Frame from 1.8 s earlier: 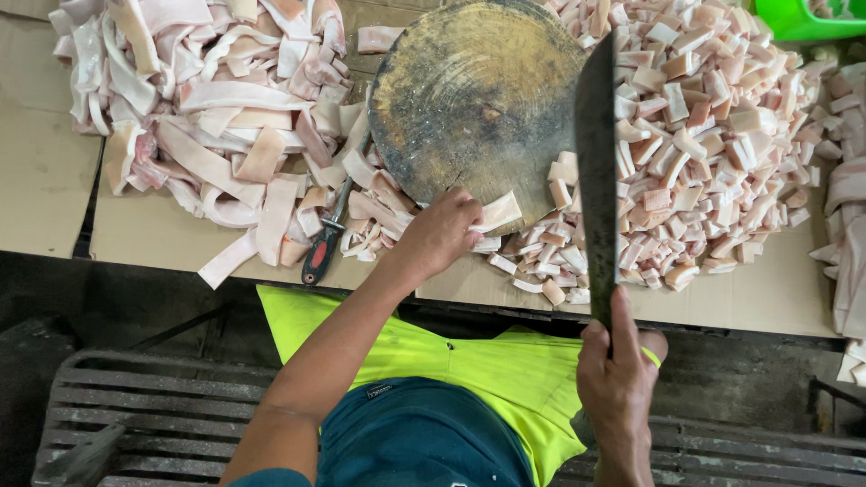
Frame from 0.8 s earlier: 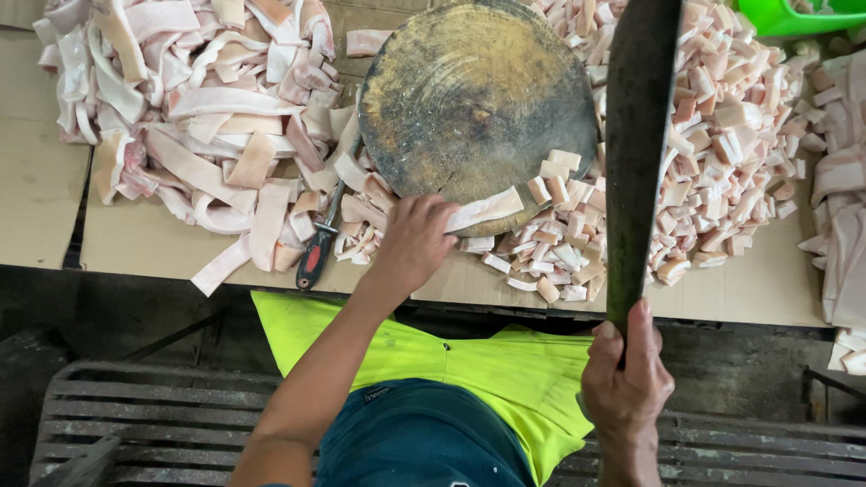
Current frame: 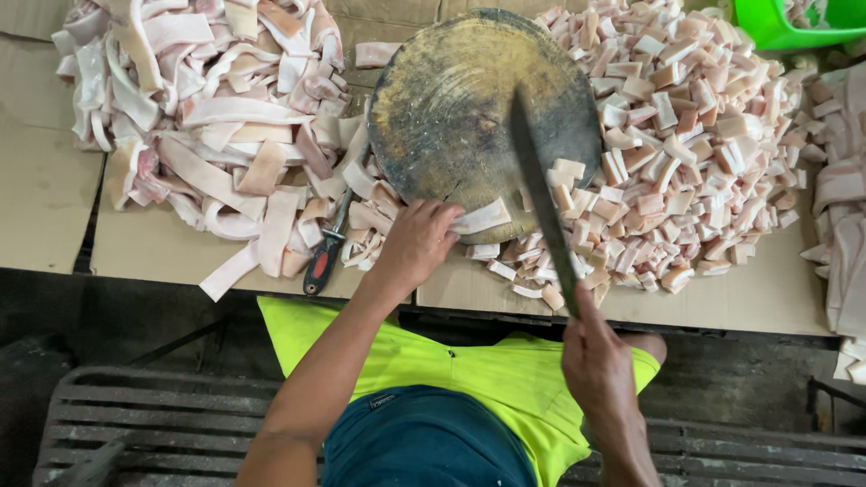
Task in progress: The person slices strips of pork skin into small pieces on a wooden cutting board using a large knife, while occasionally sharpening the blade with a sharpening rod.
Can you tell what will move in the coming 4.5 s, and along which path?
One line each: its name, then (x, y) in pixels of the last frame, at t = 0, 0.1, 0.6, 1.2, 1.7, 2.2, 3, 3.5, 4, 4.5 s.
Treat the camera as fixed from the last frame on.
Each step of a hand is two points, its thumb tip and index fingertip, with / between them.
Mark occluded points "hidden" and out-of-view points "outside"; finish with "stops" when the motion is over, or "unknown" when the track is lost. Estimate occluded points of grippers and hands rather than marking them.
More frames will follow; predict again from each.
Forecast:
large knife: (541, 203) (588, 184) (581, 174) (487, 213) (471, 223) (462, 257) (609, 204) (609, 202) (613, 215) (547, 225)
pork skin strip: (479, 219) (483, 216) (483, 214) (466, 219) (456, 223) hidden hidden hidden hidden hidden
wide white pork skin strip: hidden hidden hidden hidden hidden hidden hidden (296, 186) (311, 189) (504, 223)
left hand: (455, 238)/(457, 213) (462, 233)/(466, 208) (470, 233)/(473, 208) (456, 233)/(454, 214) (453, 244)/(446, 217) (317, 189)/(295, 143) (366, 247)/(362, 224) (301, 213)/(287, 181) (315, 208)/(318, 186) (490, 252)/(490, 212)
right hand: (576, 327)/(581, 290) (598, 333)/(614, 299) (580, 330)/(602, 295) (528, 333)/(533, 289) (516, 334)/(519, 291) (530, 363)/(530, 319) (596, 302)/(619, 271) (593, 301)/(617, 269) (595, 323)/(622, 289) (568, 331)/(584, 294)

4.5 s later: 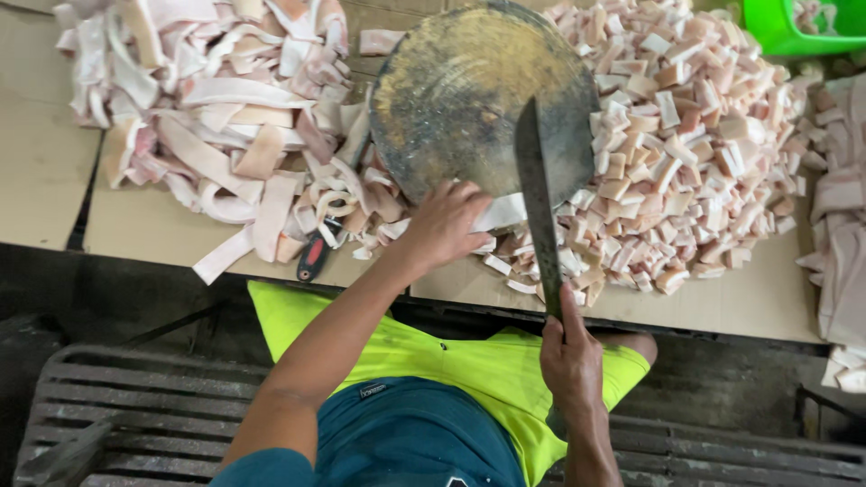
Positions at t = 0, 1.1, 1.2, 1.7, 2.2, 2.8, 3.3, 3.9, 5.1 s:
large knife: (540, 216) (542, 204) (600, 177) (590, 170) (580, 164) (485, 212) (468, 237) (588, 207) (626, 166)
wide white pork skin strip: (498, 212) (489, 212) (489, 212) (484, 211) (481, 213) (471, 212) hidden hidden hidden
short pink pork skin strip: hidden hidden hidden hidden hidden hidden (349, 171) (421, 152) (527, 205)
left hand: (482, 241)/(485, 201) (462, 239)/(463, 226) (465, 239)/(463, 224) (468, 239)/(467, 222) (474, 238)/(468, 223) (470, 254)/(459, 217) (361, 173)/(332, 164) (416, 177)/(410, 165) (520, 236)/(505, 189)
right hand: (557, 321)/(573, 286) (565, 330)/(573, 293) (587, 327)/(597, 295) (582, 326)/(604, 295) (574, 319)/(595, 290) (523, 321)/(528, 281) (525, 339)/(530, 301) (576, 323)/(599, 289) (606, 331)/(630, 295)

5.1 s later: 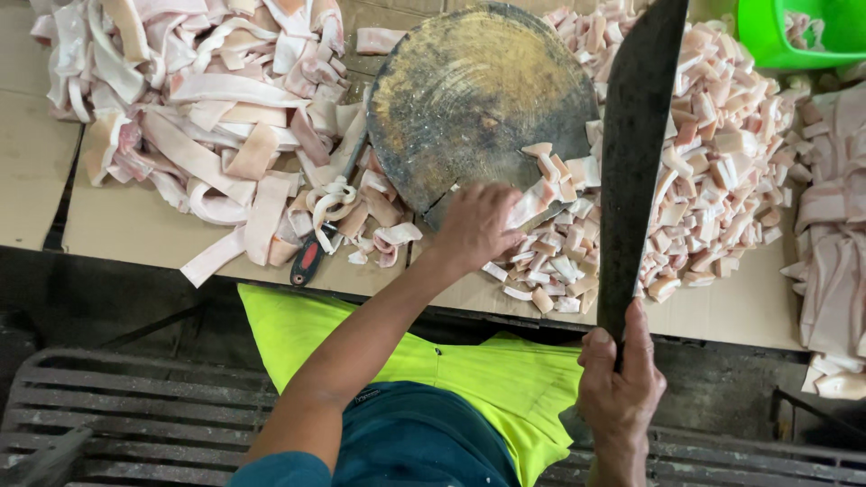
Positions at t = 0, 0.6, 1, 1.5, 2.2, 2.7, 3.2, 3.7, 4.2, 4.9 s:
large knife: (633, 169) (522, 213) (697, 178) (667, 180) (484, 211) (484, 232) (573, 210) (580, 209) (577, 215) (537, 213)
short pink pork skin strip: (529, 204) (494, 222) (495, 225) (490, 224) (485, 218) hidden hidden hidden hidden hidden
pork skin strip: hidden hidden hidden hidden hidden hidden hidden (347, 155) (487, 142) (496, 218)
left hand: (521, 236)/(506, 187) (479, 248)/(479, 220) (474, 251)/(477, 226) (482, 250)/(479, 223) (477, 251)/(469, 217) (350, 165)/(345, 138) (326, 157)/(330, 134) (353, 149)/(347, 152) (464, 206)/(465, 172) (466, 242)/(465, 217)
right hand: (609, 336)/(634, 301) (565, 331)/(574, 293) (620, 352)/(649, 326) (609, 344)/(629, 312) (527, 328)/(540, 292) (538, 346)/(548, 309) (588, 334)/(601, 301) (596, 308)/(611, 278) (582, 326)/(600, 295) (567, 335)/(583, 292)

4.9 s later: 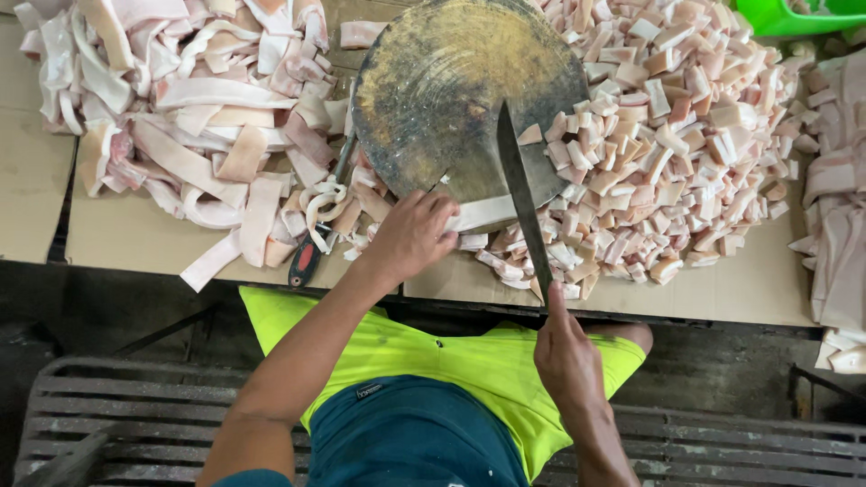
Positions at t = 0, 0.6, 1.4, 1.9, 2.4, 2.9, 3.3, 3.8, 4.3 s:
large knife: (524, 206) (537, 199) (473, 209) (467, 220) (510, 212) (581, 197) (553, 222) (559, 189) (626, 154)
pork skin strip: (483, 212) (469, 215) (455, 215) (449, 219) hidden hidden hidden hidden hidden
darker pink pork skin strip: (307, 139) (307, 139) (307, 139) (307, 139) (298, 137) (315, 117) (503, 220) (495, 216) (485, 210)
left hand: (454, 238)/(451, 213) (454, 235)/(450, 209) (448, 240)/(437, 230) (444, 241)/(439, 228) (316, 156)/(288, 143) (334, 122)/(321, 116) (495, 243)/(493, 199) (479, 236)/(475, 217) (479, 233)/(469, 216)
right hand: (558, 327)/(573, 284) (561, 331)/(569, 293) (514, 330)/(517, 288) (515, 334)/(520, 289) (547, 318)/(550, 285) (580, 315)/(599, 282) (558, 334)/(579, 296) (556, 335)/(561, 314) (580, 342)/(598, 315)

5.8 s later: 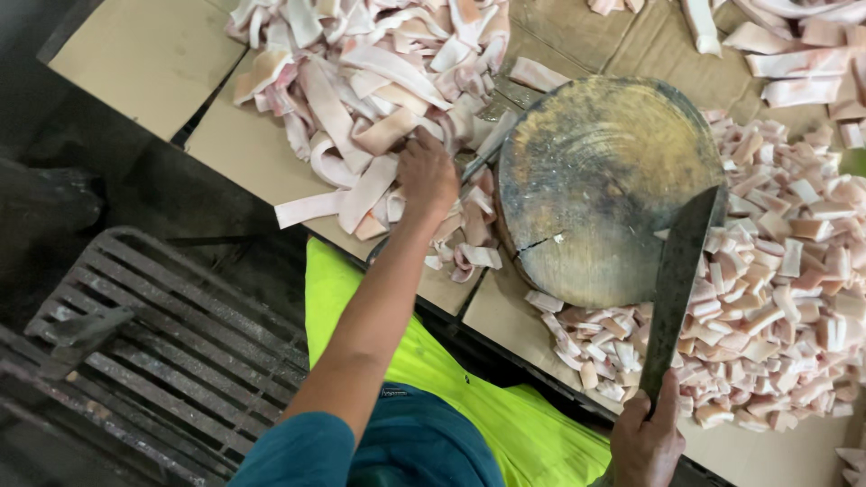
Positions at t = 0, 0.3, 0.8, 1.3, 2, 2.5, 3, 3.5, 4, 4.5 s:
large knife: (675, 291) (678, 284) (680, 284) (686, 287) (687, 281) (683, 286) (686, 284) (668, 281) (660, 285) (652, 290)
bunch of long pork skin strips: hidden hidden (417, 98) (410, 97) (594, 149) (605, 167) (610, 170) (613, 156) (626, 129) (611, 122)
left hand: (446, 158)/(415, 125) (444, 161)/(424, 113) (381, 152)/(436, 90) (395, 115)/(417, 98) (555, 189)/(587, 117) (562, 234)/(565, 171) (550, 184)/(568, 136) (572, 193)/(617, 123) (575, 131)/(624, 91) (470, 183)/(473, 140)
right hand: (643, 395)/(672, 373) (637, 386)/(672, 367) (629, 382)/(661, 366) (626, 381)/(667, 372) (625, 372)/(661, 354) (639, 372)/(673, 346) (644, 373)/(674, 349) (621, 371)/(647, 347) (618, 367)/(644, 344) (608, 383)/(632, 360)

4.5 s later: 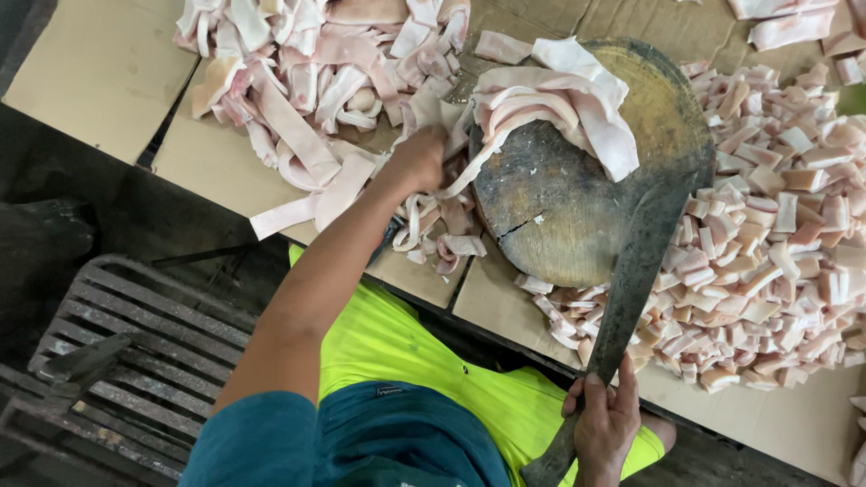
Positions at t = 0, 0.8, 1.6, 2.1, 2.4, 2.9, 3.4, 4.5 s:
large knife: (636, 277) (642, 274) (647, 283) (640, 279) (664, 289) (650, 285) (650, 288) (631, 299)
small handful of pork skin strips: hidden (466, 118) (450, 100) (576, 141) (556, 145) (556, 145) (556, 145) hidden
bunch of wide pork skin strips: hidden hidden hidden hidden hidden (443, 3) (454, 9) (584, 138)
left hand: (441, 176)/(441, 129) (448, 136)/(481, 108) (450, 116)/(448, 116) (584, 174)/(599, 96) (510, 64)/outside (469, 51)/outside (447, 8)/outside (565, 136)/(610, 75)
right hand: (593, 377)/(618, 350) (598, 383)/(631, 354) (604, 382)/(632, 356) (595, 383)/(624, 358) (612, 398)/(648, 375) (600, 394)/(634, 370) (597, 396)/(634, 371) (587, 401)/(614, 374)

